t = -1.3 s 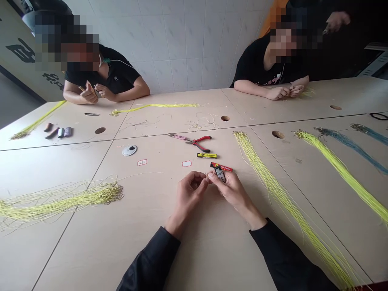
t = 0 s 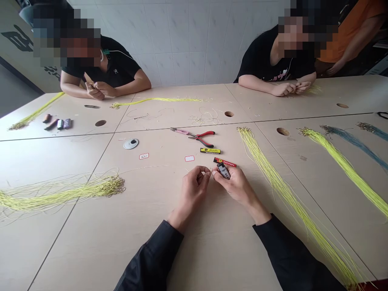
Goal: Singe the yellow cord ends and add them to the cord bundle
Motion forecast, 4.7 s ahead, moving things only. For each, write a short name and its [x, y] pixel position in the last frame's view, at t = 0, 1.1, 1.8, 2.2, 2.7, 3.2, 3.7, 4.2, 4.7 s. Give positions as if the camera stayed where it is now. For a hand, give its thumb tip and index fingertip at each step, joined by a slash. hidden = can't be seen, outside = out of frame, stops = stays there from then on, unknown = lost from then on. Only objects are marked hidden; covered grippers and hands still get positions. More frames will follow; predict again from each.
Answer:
right hand: [213, 171]/[213, 175] [214, 170]/[215, 174] [213, 174]/[213, 176] [214, 172]/[214, 173] [214, 170]/[214, 173] [214, 169]/[215, 175] [219, 163]/[224, 180] [218, 169]/[226, 182] [214, 167]/[218, 175]

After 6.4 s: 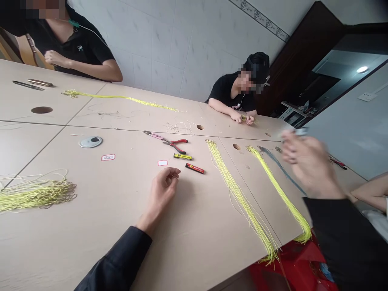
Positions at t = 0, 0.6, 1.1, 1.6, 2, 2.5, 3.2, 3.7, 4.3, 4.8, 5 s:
black and silver lighter: [297, 133] [216, 141] [178, 156] [99, 186] [83, 194] [90, 193] [61, 203] [54, 196] [66, 196] [72, 186] [71, 188]
right hand: [284, 131]/[283, 140] [212, 143]/[214, 146] unknown

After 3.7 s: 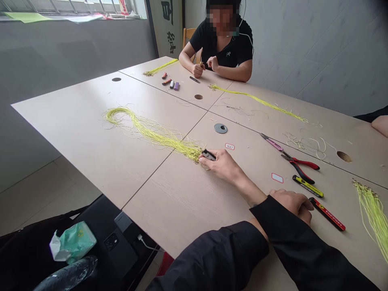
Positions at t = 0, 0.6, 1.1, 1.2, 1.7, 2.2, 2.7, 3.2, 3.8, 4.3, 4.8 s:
black and silver lighter: [209, 155] [210, 158] [214, 153] [213, 154] [213, 159] [301, 165] [346, 212] [367, 222] [349, 223] [359, 220] [352, 220]
thin yellow cord: hidden hidden hidden hidden hidden [240, 165] [240, 173] [253, 176] [256, 178] [254, 179] [251, 178]
left hand: [305, 211]/[312, 213] [305, 211]/[312, 213] [307, 214]/[312, 213] [306, 213]/[313, 214] [311, 219]/[312, 214] [317, 220]/[308, 223] [316, 211]/[329, 208] [321, 205]/[318, 208] [333, 209]/[319, 213] [329, 206]/[319, 205] [323, 208]/[315, 209]
right hand: [200, 160]/[201, 164] [204, 162]/[211, 166] [207, 158]/[216, 162] [207, 160]/[216, 162] [208, 168]/[218, 168] [286, 169]/[305, 178] [340, 210]/[334, 219] [348, 212]/[330, 208] [332, 214]/[330, 225] [345, 211]/[339, 223] [336, 209]/[331, 220]

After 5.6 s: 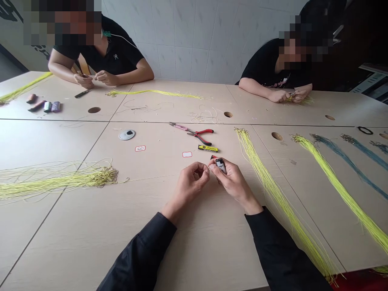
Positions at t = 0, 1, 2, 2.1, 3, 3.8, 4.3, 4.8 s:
right hand: [211, 165]/[209, 169] [209, 169]/[210, 170] [210, 169]/[215, 175] [209, 169]/[216, 175] [210, 166]/[207, 167] [210, 165]/[210, 170] stops

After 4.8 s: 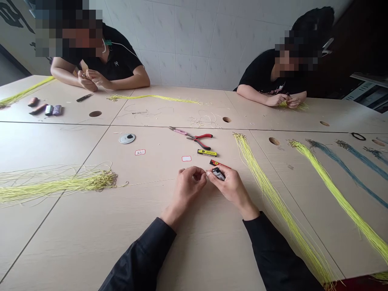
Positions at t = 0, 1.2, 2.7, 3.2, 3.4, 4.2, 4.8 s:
right hand: [208, 173]/[209, 176] [208, 175]/[214, 180] [218, 163]/[215, 176] [214, 169]/[219, 183] [213, 170]/[219, 184] [213, 170]/[218, 184] [214, 166]/[217, 183]

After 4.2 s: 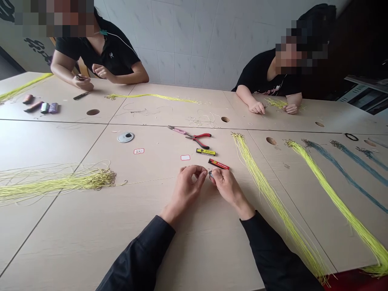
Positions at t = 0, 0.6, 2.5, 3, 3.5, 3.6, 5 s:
black and silver lighter: [212, 177] [212, 174] hidden hidden hidden [247, 131] [239, 128]
left hand: [206, 172]/[206, 176] [205, 173]/[206, 176] [193, 165]/[196, 168] [191, 169]/[195, 168] [192, 166]/[195, 165] [192, 166]/[195, 165] unknown

